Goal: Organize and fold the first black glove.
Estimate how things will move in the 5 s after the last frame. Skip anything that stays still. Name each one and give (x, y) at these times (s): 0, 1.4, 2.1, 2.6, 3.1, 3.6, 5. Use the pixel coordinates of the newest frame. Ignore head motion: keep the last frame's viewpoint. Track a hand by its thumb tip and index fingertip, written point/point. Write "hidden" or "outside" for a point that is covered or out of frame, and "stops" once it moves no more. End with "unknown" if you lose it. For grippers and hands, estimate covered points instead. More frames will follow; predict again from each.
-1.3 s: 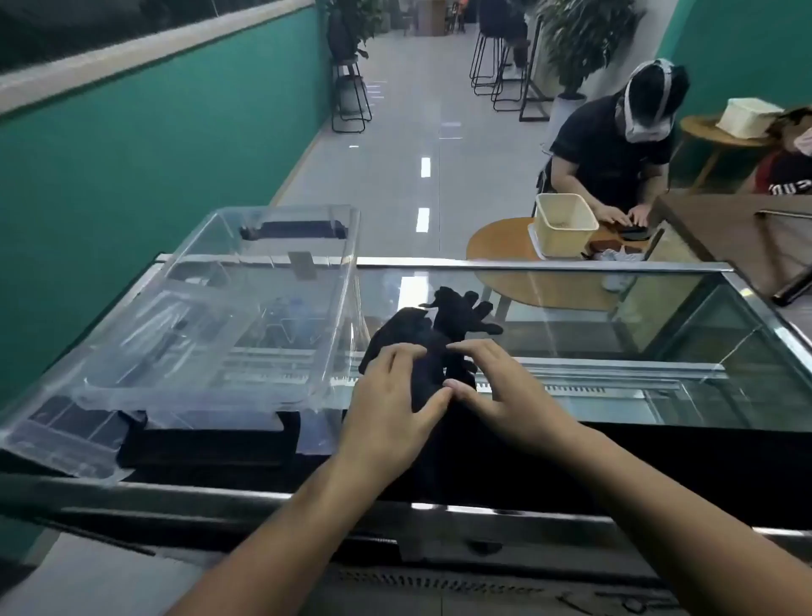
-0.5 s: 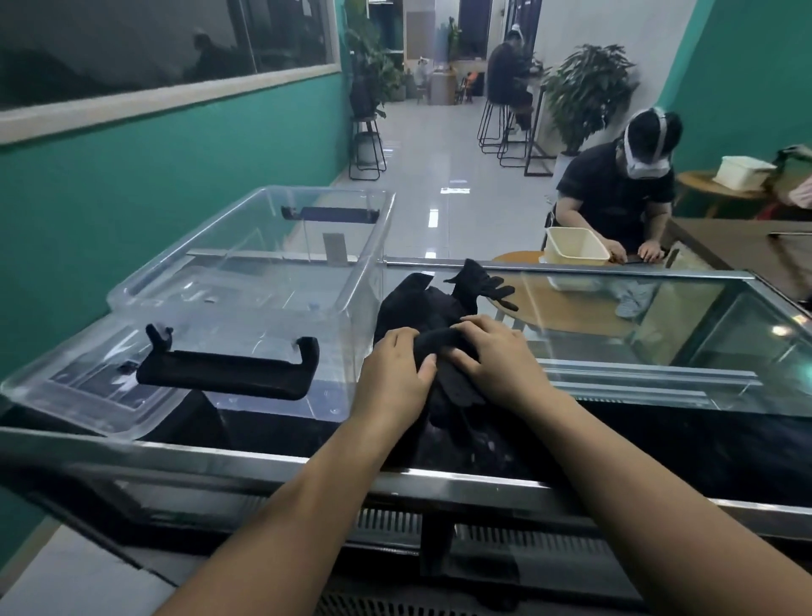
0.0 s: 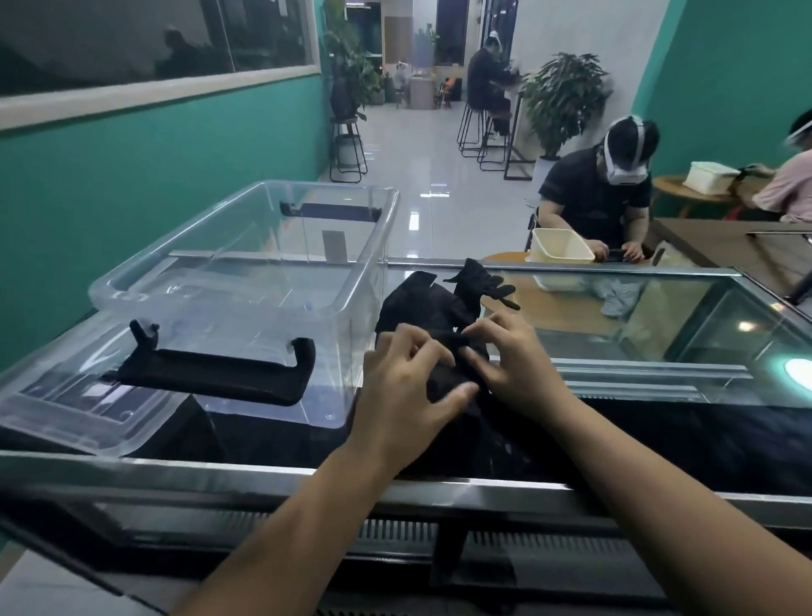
black glove: (450, 368) (458, 385) (493, 355) (534, 407) (517, 443) (477, 439) (481, 430)
left hand: (473, 388)/(448, 366) (448, 348)/(443, 356) (470, 368)/(466, 355) (498, 453)/(508, 443) (449, 431)/(488, 435) (417, 394)/(431, 393) (451, 407)/(424, 404)
right hand: (466, 352)/(464, 342) (488, 357)/(477, 349) (526, 324)/(438, 374) (576, 315)/(517, 340) (505, 359)/(503, 349) (444, 389)/(458, 383) (473, 374)/(474, 384)

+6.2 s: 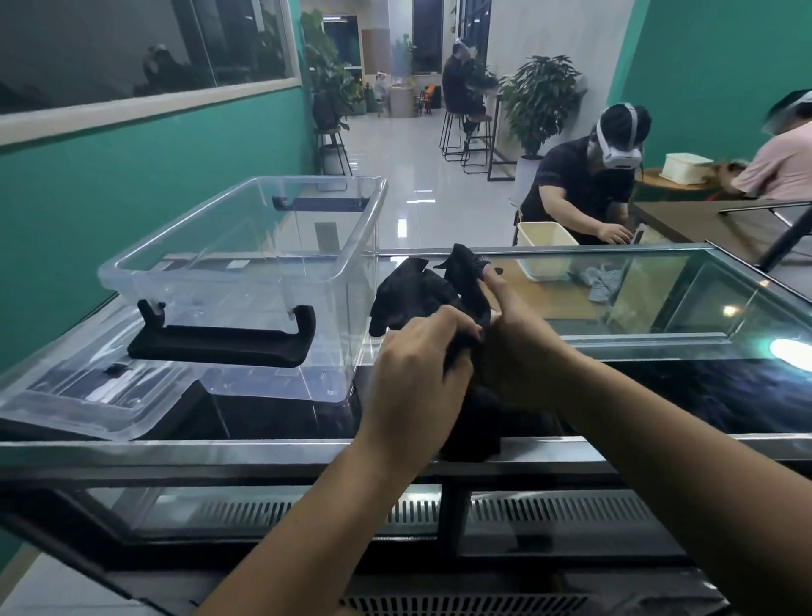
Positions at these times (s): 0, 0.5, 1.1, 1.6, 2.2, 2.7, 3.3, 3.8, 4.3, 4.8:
black glove: (472, 337) (485, 357) (492, 383) (498, 394) (480, 401) (475, 387) (476, 393) (481, 395) (480, 400) (476, 394)
left hand: (456, 350)/(471, 337) (455, 405)/(484, 392) (485, 448)/(500, 439) (484, 412)/(497, 406) (485, 427)/(460, 403) (482, 421)/(475, 394) (499, 466)/(496, 432) (494, 463)/(497, 430) (488, 462)/(495, 428) (481, 442)/(473, 420)
right hand: (471, 270)/(431, 333) (492, 274)/(461, 319) (497, 301)/(472, 327) (496, 308)/(492, 308) (475, 359)/(489, 325) (505, 353)/(498, 344) (486, 338)/(484, 334) (471, 334)/(474, 335) (439, 345)/(444, 343) (480, 357)/(479, 355)

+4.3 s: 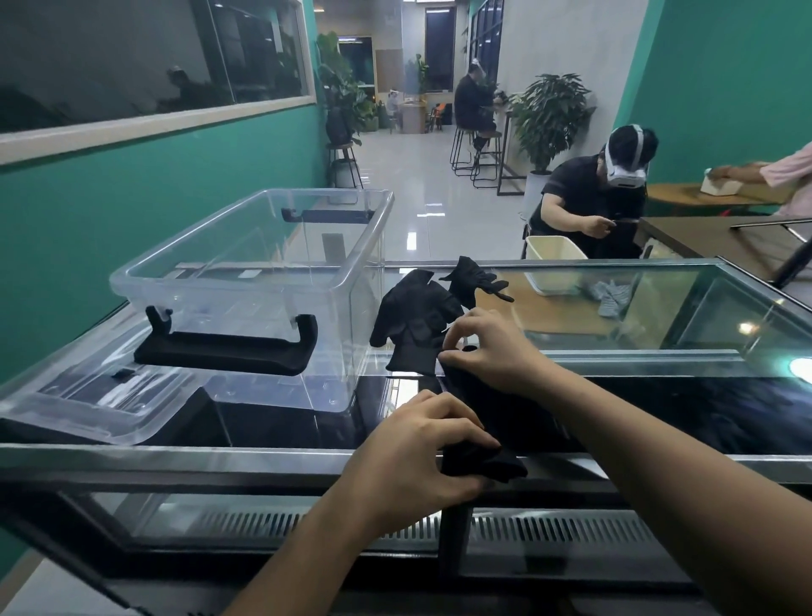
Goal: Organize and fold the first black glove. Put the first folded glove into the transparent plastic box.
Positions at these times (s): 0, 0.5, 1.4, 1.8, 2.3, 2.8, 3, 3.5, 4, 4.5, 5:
black glove: (482, 413) (477, 405) (476, 397) (474, 396) (473, 402) (472, 376) (485, 381) (491, 377) (475, 270) (290, 223) (279, 377)
left hand: (489, 477)/(497, 441) (481, 455)/(474, 433) (463, 401)/(457, 383) (481, 432)/(480, 403) (456, 384)/(457, 378) (455, 358)/(456, 351) (470, 390)/(484, 363) (459, 369)/(489, 350) (424, 245)/(457, 226) (236, 203)/(263, 180) (287, 231)/(299, 209)
right hand: (441, 356)/(447, 355) (483, 369)/(481, 368) (499, 408)/(508, 390) (497, 425)/(493, 409) (497, 395)/(493, 385) (494, 355)/(494, 353) (491, 350)/(490, 350) (515, 348)/(504, 347) (468, 335)/(459, 343) (447, 334)/(439, 339) (444, 339)/(437, 343)

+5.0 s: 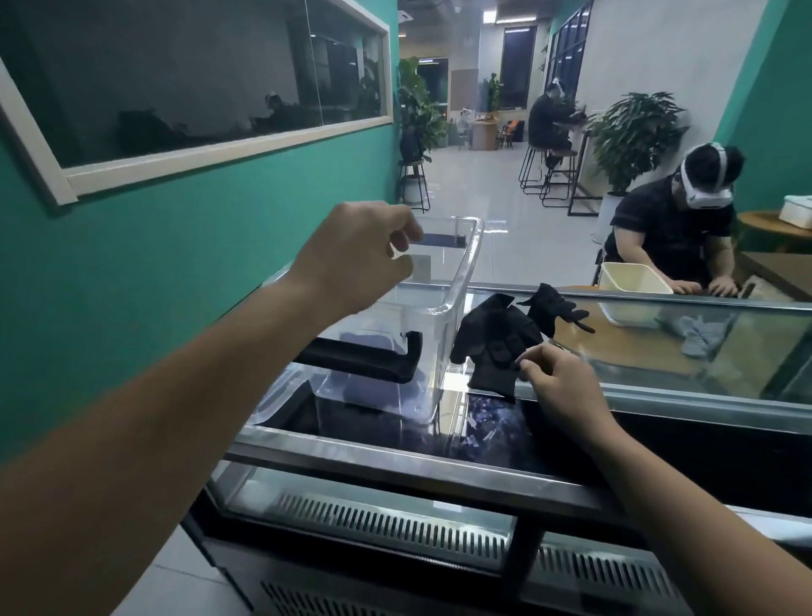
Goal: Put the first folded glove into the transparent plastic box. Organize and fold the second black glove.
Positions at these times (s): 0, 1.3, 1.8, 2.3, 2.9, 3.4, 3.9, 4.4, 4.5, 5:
black glove: (499, 363) (522, 401) (524, 407) (519, 405) (537, 367) (560, 369) (532, 391) (528, 374) (530, 371) (538, 369)
black glove: (488, 325) (504, 354) (509, 347) (522, 333) (568, 345) stops
left hand: (403, 257)/(415, 240) (504, 412)/(508, 412) (505, 413)/(504, 417) (504, 418)/(504, 418) (543, 417)/(495, 353) (568, 392)/(521, 358) (517, 365)/(535, 354) (524, 368)/(531, 340) (522, 372)/(530, 342) (538, 398)/(530, 356)
right hand: (524, 363)/(517, 367) (535, 397)/(534, 398) (512, 379)/(507, 361) (534, 335)/(528, 335) (558, 304)/(546, 315) (571, 315)/(556, 321) (576, 357)/(565, 356) (577, 322)/(504, 363) (565, 326)/(492, 368) (572, 310)/(507, 336)

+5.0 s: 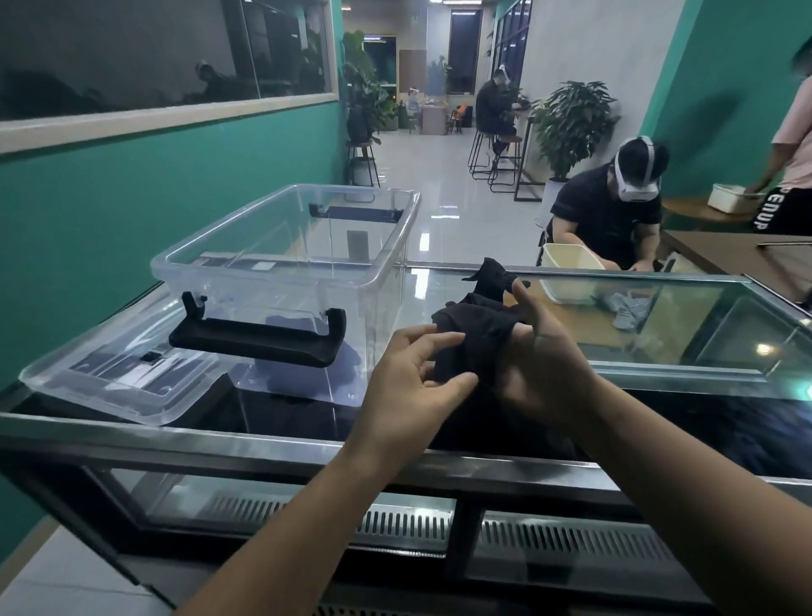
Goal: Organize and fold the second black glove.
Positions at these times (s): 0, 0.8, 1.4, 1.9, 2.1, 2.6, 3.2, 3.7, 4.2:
black glove: (475, 345) (466, 367) (464, 365) (461, 374) (461, 378) (453, 375) (448, 386) (459, 390) (451, 385)
left hand: (473, 376)/(466, 332) (443, 398)/(449, 395) (442, 391)/(447, 387) (462, 417)/(454, 406) (466, 425)/(456, 403) (449, 411)/(447, 408) (454, 386)/(450, 383) (443, 389)/(442, 383) (460, 413)/(457, 386)
right hand: (507, 282)/(443, 313) (507, 288)/(459, 316) (495, 280)/(457, 313) (499, 286)/(461, 318) (503, 300)/(488, 301) (460, 417)/(456, 385) (472, 386)/(477, 392) (470, 388)/(483, 378) (464, 395)/(474, 390)

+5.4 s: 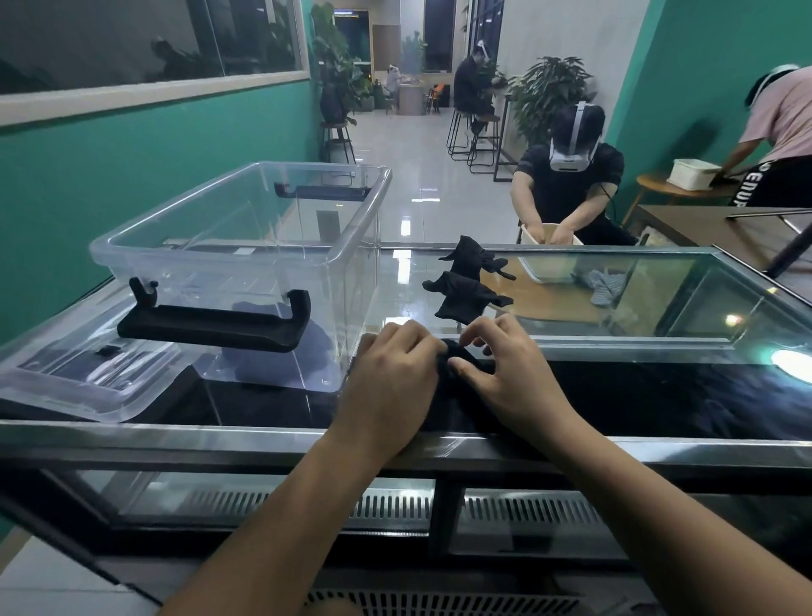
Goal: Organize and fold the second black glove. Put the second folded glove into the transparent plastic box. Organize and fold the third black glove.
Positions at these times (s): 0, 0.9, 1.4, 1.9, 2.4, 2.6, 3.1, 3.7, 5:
black glove: (452, 375) (468, 323) (329, 102) (287, 193) (279, 327) stops
black glove: (464, 296) (464, 296) (464, 296) (464, 296) (464, 296) (464, 296) (472, 290) (463, 310) (443, 344)
left hand: (427, 359)/(433, 354) (423, 314)/(448, 304) (330, 137)/(344, 116) (285, 210)/(297, 197) (335, 169)/(330, 165) (404, 184)/(403, 175) (460, 321)/(463, 316) (460, 350)/(459, 325) (451, 359)/(444, 344)
right hand: (451, 362)/(462, 348) (491, 318)/(485, 339) (471, 322)/(468, 343) (466, 326)/(467, 346) (462, 328)/(466, 347) (464, 327)/(469, 347) (478, 328)/(479, 339) (483, 333)/(481, 337) (455, 319)/(446, 305)

